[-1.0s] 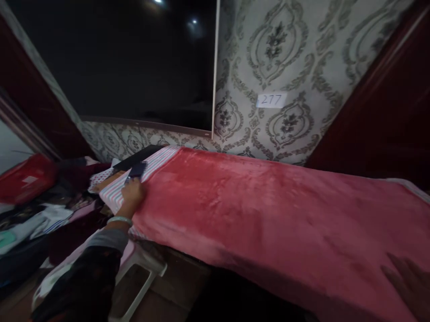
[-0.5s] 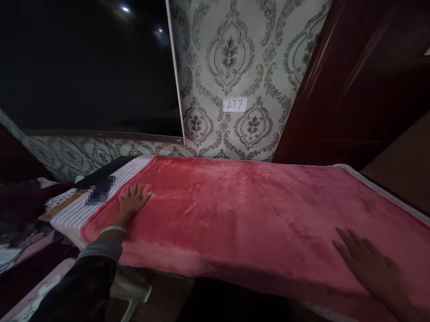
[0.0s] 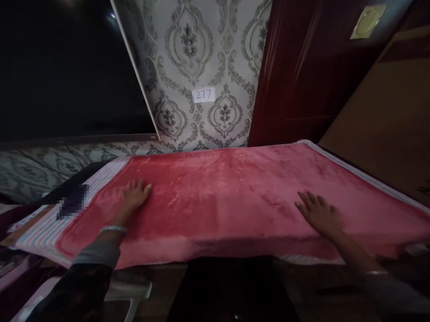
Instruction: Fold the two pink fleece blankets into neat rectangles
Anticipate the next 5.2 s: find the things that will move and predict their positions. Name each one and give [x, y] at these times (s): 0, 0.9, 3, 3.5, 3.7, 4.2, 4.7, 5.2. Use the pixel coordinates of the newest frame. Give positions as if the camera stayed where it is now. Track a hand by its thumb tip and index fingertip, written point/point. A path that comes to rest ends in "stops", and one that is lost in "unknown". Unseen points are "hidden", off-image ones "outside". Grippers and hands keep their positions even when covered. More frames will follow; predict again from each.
right hand: [299, 203]/[298, 194] [301, 192]/[303, 186] [319, 168]/[318, 162] [369, 182]/[370, 181] [330, 188]/[332, 180] [311, 198]/[311, 188] [250, 204]/[249, 193] [239, 200]/[239, 188]

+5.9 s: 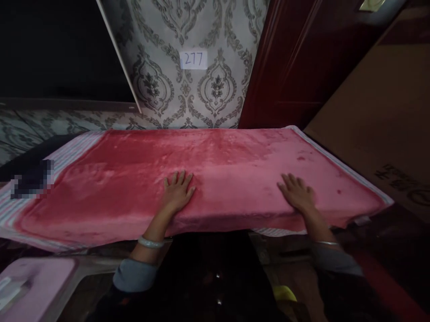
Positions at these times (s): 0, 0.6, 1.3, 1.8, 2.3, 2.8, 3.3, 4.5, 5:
left hand: [194, 186]/[191, 174] [202, 192]/[198, 178] [165, 190]/[160, 178] [155, 176]/[153, 165] [91, 187]/[71, 186] [174, 184]/[172, 171] [176, 185]/[177, 174] [169, 179]/[171, 168] unknown
right hand: [278, 183]/[280, 175] [226, 182]/[225, 172] [229, 184]/[227, 174] [230, 187]/[227, 176] unknown

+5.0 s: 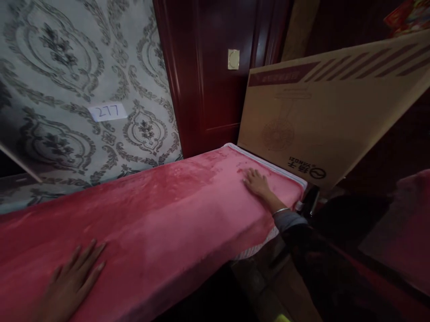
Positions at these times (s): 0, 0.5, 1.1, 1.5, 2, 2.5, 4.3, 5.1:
right hand: [248, 180]/[249, 172] [270, 179]/[271, 175] [174, 219]/[172, 204] [177, 221]/[175, 208] [149, 246]/[146, 231] [158, 249]/[155, 235] [167, 257]/[156, 241] [159, 253]/[158, 236]

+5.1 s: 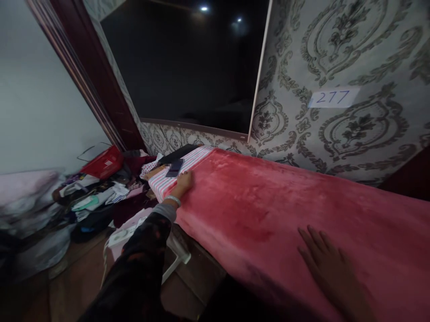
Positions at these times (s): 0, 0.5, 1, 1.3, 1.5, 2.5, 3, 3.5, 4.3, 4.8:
pink fleece blanket: [296, 225] [296, 225] [294, 229] [295, 229] [294, 230] [332, 251] [330, 255] [316, 247] outside outside
left hand: [191, 177]/[191, 173] [187, 176]/[184, 167] [187, 179]/[188, 178] [186, 180]/[189, 177] [185, 178]/[189, 177] [176, 154]/[179, 152] [169, 133]/[172, 131] [174, 132]/[177, 129] [186, 111]/[185, 111] [183, 101]/[180, 104]
right hand: [302, 249]/[299, 231] [303, 248]/[299, 230] [304, 247]/[300, 230] [303, 246]/[299, 230] [303, 246]/[299, 229] [288, 236]/[290, 216] [266, 226]/[277, 206] [284, 226]/[278, 226] outside unknown

